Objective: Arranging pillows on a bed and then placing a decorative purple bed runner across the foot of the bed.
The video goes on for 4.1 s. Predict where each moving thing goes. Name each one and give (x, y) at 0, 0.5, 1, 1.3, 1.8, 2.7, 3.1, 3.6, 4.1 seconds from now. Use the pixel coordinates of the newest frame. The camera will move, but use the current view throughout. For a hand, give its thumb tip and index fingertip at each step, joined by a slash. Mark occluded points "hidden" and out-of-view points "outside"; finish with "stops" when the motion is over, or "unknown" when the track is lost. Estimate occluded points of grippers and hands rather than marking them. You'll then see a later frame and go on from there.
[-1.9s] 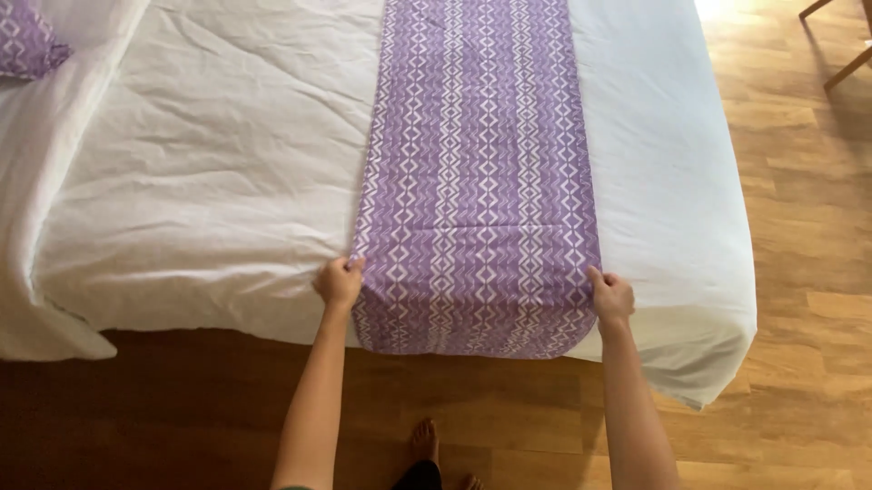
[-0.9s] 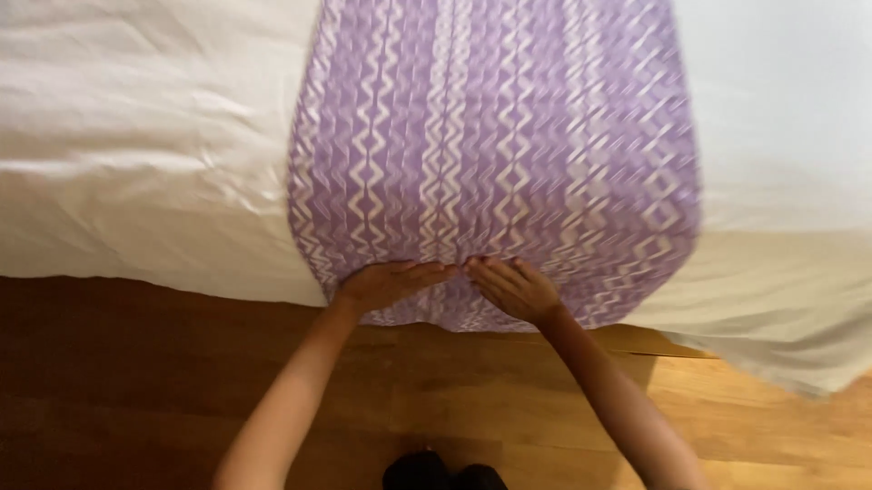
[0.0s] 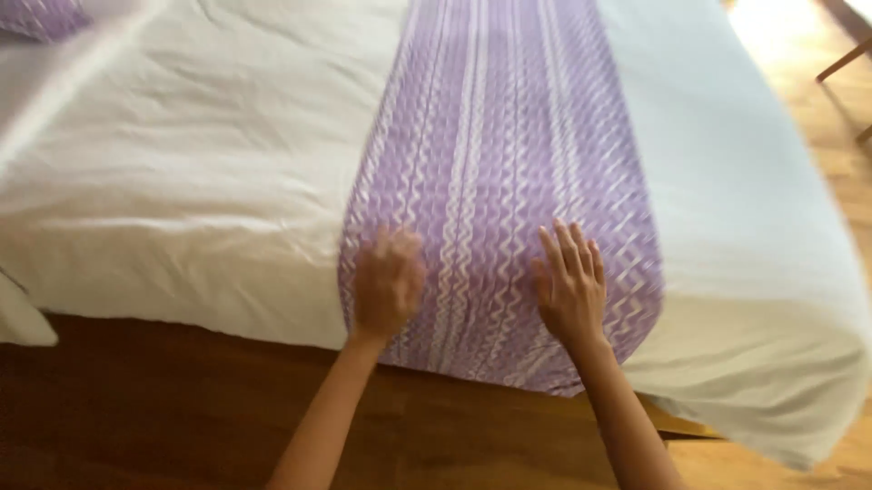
left hand: (420, 274)/(417, 246) (447, 235)/(432, 202) outside outside outside outside outside outside outside
right hand: (531, 267)/(536, 238) (763, 293)/(787, 273) outside outside outside outside outside outside outside

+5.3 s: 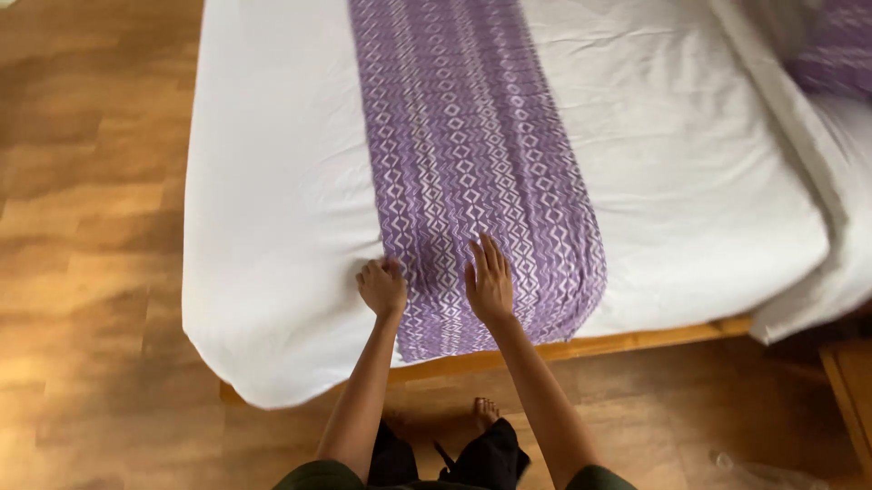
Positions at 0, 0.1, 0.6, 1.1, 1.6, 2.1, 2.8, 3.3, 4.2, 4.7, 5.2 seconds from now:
purple patterned bed runner: (470, 177) (469, 175) (463, 196) (465, 197) (463, 182) (464, 211) (470, 207) (456, 88) stops
left hand: (393, 264)/(386, 270) (392, 264)/(382, 269) (379, 262)/(374, 272) (375, 267)/(365, 267) (396, 262)/(382, 241) (443, 318)/(462, 304) (416, 361)/(420, 340) (463, 371)/(462, 371) (284, 452)/(258, 428) (14, 404)/outside outside
right hand: (469, 268)/(469, 246) (475, 258)/(471, 236) (588, 240)/(591, 227) (599, 241)/(605, 245) (574, 220)/(578, 201) (520, 303)/(501, 298) (513, 330)/(492, 327) (550, 357)/(543, 351) (441, 386)/(442, 355) (181, 350)/(182, 322) (92, 234)/(102, 209)

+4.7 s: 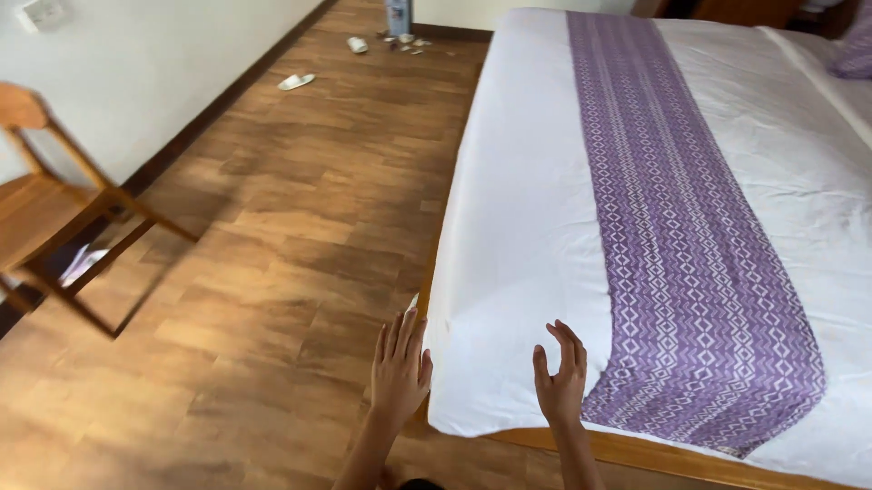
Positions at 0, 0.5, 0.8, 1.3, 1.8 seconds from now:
left hand: (426, 348)/(425, 318) (403, 227)/(411, 204) (407, 173)/(419, 154) (445, 113)/(457, 97) (521, 60)/(534, 46)
right hand: (540, 348)/(549, 327) (481, 250)/(495, 236) (458, 207)/(474, 197) (471, 177)/(487, 173) (537, 103)/(554, 99)

